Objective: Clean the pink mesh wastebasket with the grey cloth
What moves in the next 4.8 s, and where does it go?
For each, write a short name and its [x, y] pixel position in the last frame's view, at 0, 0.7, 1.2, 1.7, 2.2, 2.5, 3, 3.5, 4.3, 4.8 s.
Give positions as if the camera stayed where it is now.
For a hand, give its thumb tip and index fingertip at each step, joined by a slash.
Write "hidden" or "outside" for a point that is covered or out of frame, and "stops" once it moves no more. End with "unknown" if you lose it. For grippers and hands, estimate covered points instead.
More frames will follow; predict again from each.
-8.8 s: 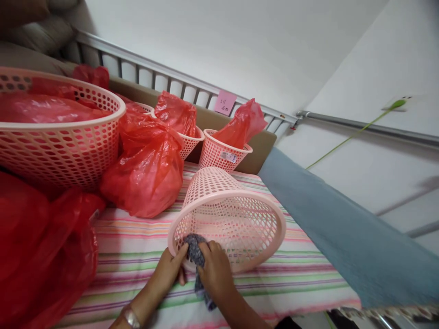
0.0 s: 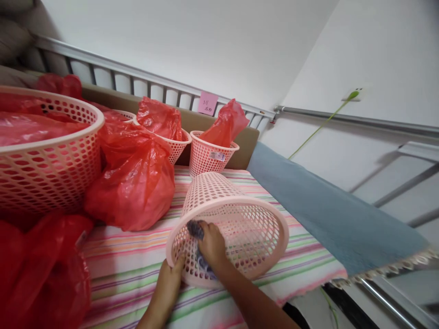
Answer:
grey cloth: [198, 238] [197, 222] [191, 250] [198, 225] [195, 266] [194, 226] [195, 222] [186, 269] [197, 228] [192, 263]
right hand: [202, 236]/[199, 224] [200, 215]/[199, 207] [197, 249]/[193, 233] [197, 206]/[197, 202] [203, 277]/[196, 262] [198, 223]/[197, 214] [198, 206]/[197, 200] [196, 282]/[188, 265] [197, 212]/[195, 204] [202, 272]/[195, 256]

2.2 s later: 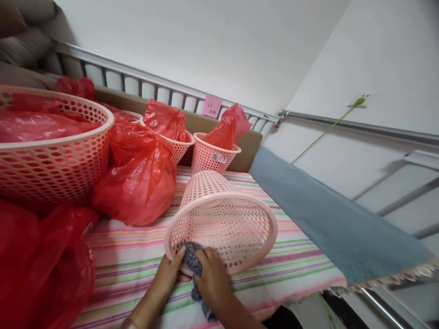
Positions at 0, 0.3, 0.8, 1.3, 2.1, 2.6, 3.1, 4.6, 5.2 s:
grey cloth: [193, 262] [194, 224] [195, 221] [184, 264] [196, 227] [190, 259] [194, 223] [190, 221] [189, 262]
left hand: [189, 245]/[187, 243] [188, 243]/[188, 243] [180, 237]/[179, 234] [176, 239]/[179, 245] [187, 243]/[183, 240] [180, 240]/[181, 236] [180, 240]/[182, 245] [177, 242]/[181, 238] [179, 241]/[179, 233]
right hand: [200, 274]/[194, 259] [198, 222]/[197, 213] [199, 206]/[198, 200] [193, 277]/[186, 261] [197, 211]/[195, 203] [200, 268]/[194, 253] [193, 203]/[193, 194] [190, 203]/[190, 196] [199, 272]/[190, 254]

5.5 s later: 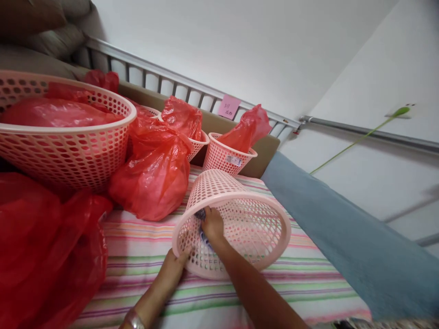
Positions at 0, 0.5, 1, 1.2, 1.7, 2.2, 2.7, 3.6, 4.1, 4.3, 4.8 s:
grey cloth: [202, 221] [204, 224] [200, 262] [202, 228] [203, 223] [197, 267] [205, 224] [197, 260] [205, 223] [204, 223] [196, 267]
left hand: [193, 243]/[192, 232] [192, 239]/[193, 233] [194, 244]/[196, 244] [196, 245]/[195, 244] [190, 242]/[189, 235] [189, 246]/[189, 244] [196, 249]/[194, 243] [190, 242]/[189, 243] [197, 245]/[195, 245] [190, 238]/[189, 231] [189, 240]/[188, 238]
right hand: [206, 218]/[205, 209] [207, 209]/[205, 202] [207, 268]/[201, 248] [206, 221]/[205, 212] [206, 207]/[206, 201] [205, 274]/[199, 253] [207, 206]/[206, 201] [206, 265]/[200, 246] [206, 205]/[205, 201] [207, 208]/[205, 202] [205, 274]/[198, 254]

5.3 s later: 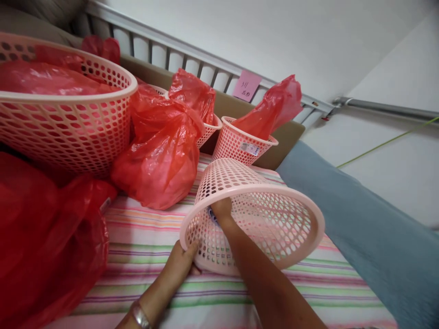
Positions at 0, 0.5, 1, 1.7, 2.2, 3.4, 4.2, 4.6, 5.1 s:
pink mesh wastebasket: [247, 218] [237, 220] [239, 219] [238, 216] [233, 219] [240, 221] [236, 213] [235, 217] [234, 218]
grey cloth: [213, 215] [205, 220] [206, 224] [204, 216] [201, 254] [207, 262] [204, 212] [201, 242] [204, 246]
left hand: [199, 237]/[195, 228] [188, 231]/[192, 224] [190, 232]/[194, 229] [195, 235]/[197, 227] [187, 230]/[190, 227] [197, 239]/[199, 234] [192, 233]/[194, 231] [194, 235]/[196, 226] [186, 228]/[188, 222]
right hand: [214, 197]/[214, 190] [210, 221]/[209, 209] [211, 226]/[209, 211] [208, 216]/[209, 205] [210, 261]/[205, 239] [212, 274]/[208, 250] [208, 193]/[208, 190] [208, 245]/[206, 227] [212, 249]/[207, 228]

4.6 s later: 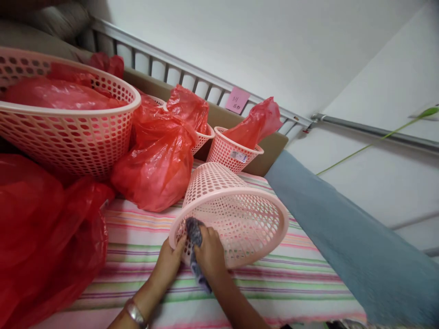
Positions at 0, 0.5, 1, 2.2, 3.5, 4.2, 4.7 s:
grey cloth: [194, 241] [198, 245] [200, 216] [202, 217] [197, 228] [197, 221] [192, 254]
left hand: [189, 233]/[190, 226] [181, 226]/[183, 222] [183, 231]/[186, 226] [194, 239]/[192, 227] [185, 233]/[188, 228] [186, 233]/[185, 222] [181, 231]/[184, 229]
right hand: [201, 244]/[199, 227] [204, 247]/[200, 228] [201, 196]/[201, 192] [203, 198]/[202, 194] [203, 230]/[201, 215] [201, 222]/[202, 212] [203, 265]/[197, 244]

